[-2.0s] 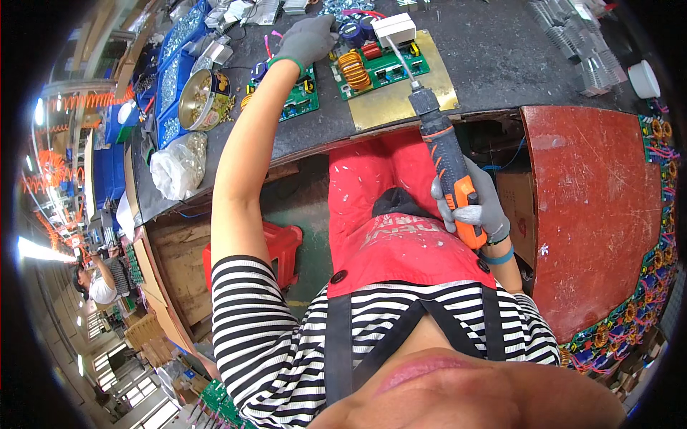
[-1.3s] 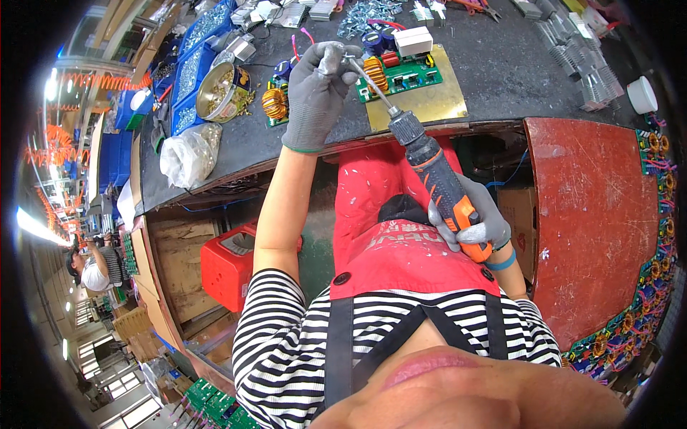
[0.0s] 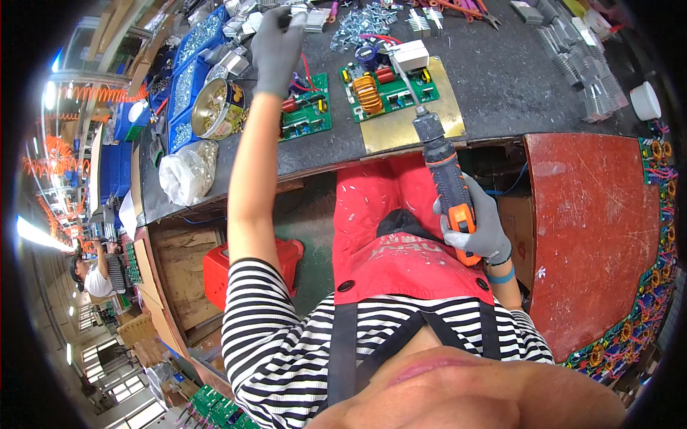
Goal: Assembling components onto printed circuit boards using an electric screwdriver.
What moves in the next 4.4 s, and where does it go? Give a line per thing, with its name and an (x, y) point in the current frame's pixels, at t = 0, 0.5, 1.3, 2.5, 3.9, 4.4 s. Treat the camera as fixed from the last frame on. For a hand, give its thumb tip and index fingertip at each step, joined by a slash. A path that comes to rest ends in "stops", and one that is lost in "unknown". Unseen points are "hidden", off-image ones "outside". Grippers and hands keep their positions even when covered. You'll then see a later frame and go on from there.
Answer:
orange and black electric screwdriver: (448, 180) (456, 168) (478, 190) (473, 197) (436, 202) (440, 195)
small silver screw: (391, 51) (410, 46) hidden hidden hidden hidden
left hand: (304, 17)/(286, 10) outside (357, 64)/(350, 36) (394, 96)/(403, 62) (396, 82)/(397, 58) (394, 81)/(395, 58)
right hand: (447, 235)/(445, 176) (453, 220)/(454, 167) (465, 244)/(469, 189) (462, 252)/(467, 195) (429, 250)/(442, 200) (431, 242)/(450, 190)

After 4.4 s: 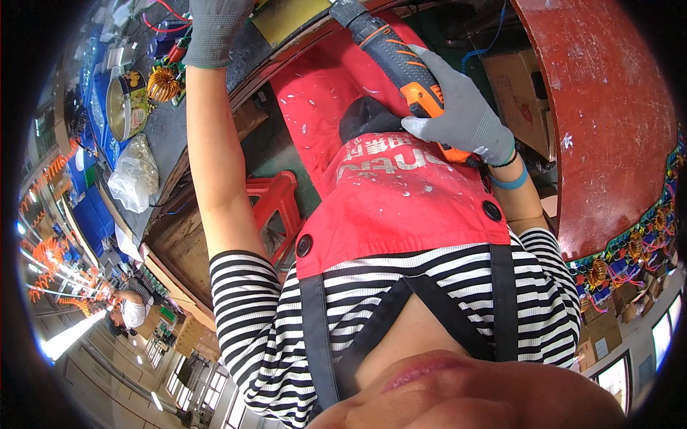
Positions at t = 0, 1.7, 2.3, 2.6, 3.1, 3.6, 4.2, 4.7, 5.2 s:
orange and black electric screwdriver: (397, 62) (393, 61) (435, 74) (409, 52) (381, 87) (378, 91) (403, 58) (400, 52) (387, 49)
green circuit board with copper coil: (172, 59) (172, 59) (172, 59) (172, 59) (172, 59) (172, 59) (172, 59) (182, 57) (127, 87)
small silver screw: hidden hidden hidden hidden (185, 18) (190, 29) outside stops
right hand: (406, 125)/(410, 52) (444, 107)/(368, 77) (471, 137)/(412, 76) (450, 120)/(390, 55) (432, 154)/(369, 91) (406, 156)/(369, 78) (415, 128)/(398, 47) (412, 117)/(398, 43) (403, 116)/(387, 38)

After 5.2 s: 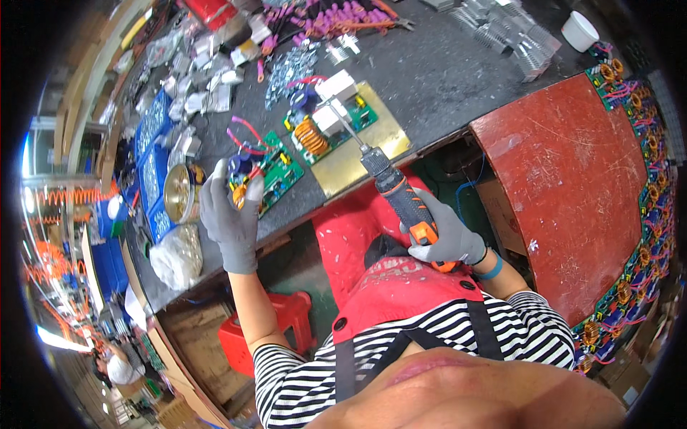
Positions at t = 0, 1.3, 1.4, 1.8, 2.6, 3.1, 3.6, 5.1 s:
orange and black electric screwdriver: (404, 202) (446, 148) (432, 158) (412, 190) (400, 195) (382, 215) (373, 224) (349, 229)
green circuit board with copper coil: (268, 175) (268, 175) (268, 175) (268, 175) (268, 175) (268, 175) (268, 175) (268, 196)
silver aluminium heat sink: hidden (295, 89) (274, 139) (238, 215) (260, 149) hidden hidden hidden
small silver screw: (327, 101) outside outside hidden hidden hidden hidden hidden
left hand: (251, 179)/(223, 163) (295, 110)/(286, 78) (288, 161)/(269, 127) (250, 207)/(227, 204) (265, 156)/(252, 135) (264, 153)/(254, 134) stops
right hand: (414, 250)/(404, 193) (423, 200)/(435, 146) (415, 211)/(422, 159) (401, 244)/(401, 196) (390, 247)/(392, 187) (376, 266)/(375, 204) (372, 274)/(370, 215) (357, 273)/(351, 225)

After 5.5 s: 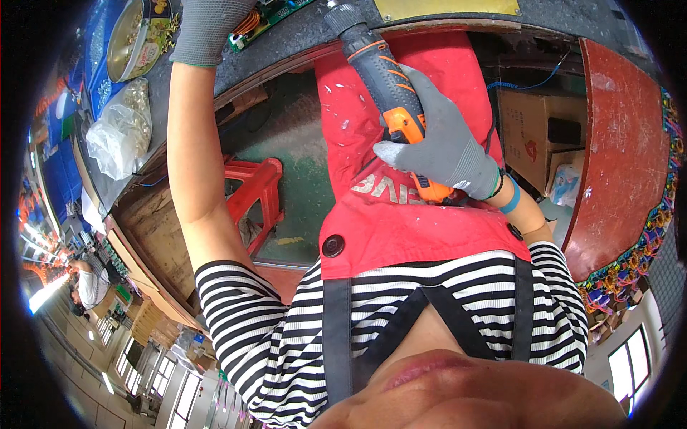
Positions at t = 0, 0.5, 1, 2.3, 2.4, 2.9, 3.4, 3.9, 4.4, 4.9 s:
orange and black electric screwdriver: (386, 82) (379, 84) (379, 79) (423, 71) (433, 87) (456, 86) (471, 82) (479, 102) (460, 102) (461, 79)
green circuit board with copper coil: (268, 13) (285, 1) outside outside stops
left hand: outside outside outside outside outside (188, 2)/(184, 0) outside unknown
right hand: (375, 151)/(392, 75) (369, 151)/(390, 72) (378, 139)/(392, 61) (456, 138)/(406, 77) (469, 156)/(417, 85) (485, 158)/(437, 83) (494, 156)/(453, 81) (504, 183)/(455, 97) (495, 174)/(448, 101) (467, 151)/(454, 69)

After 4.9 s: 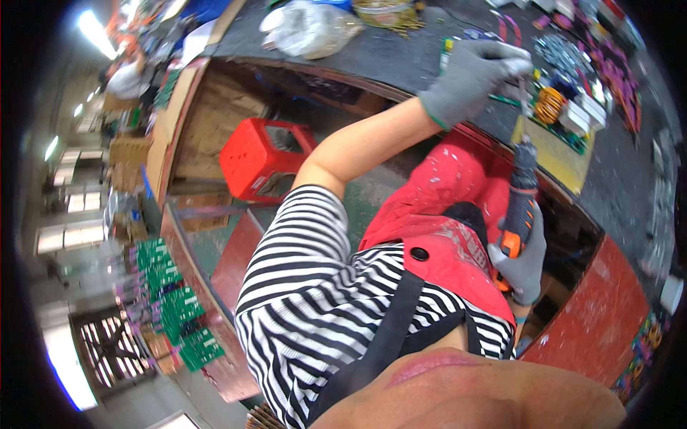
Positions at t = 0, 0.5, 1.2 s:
small silver screw: (522, 75) (523, 74) (545, 84)
left hand: (518, 63)/(523, 61) outside outside

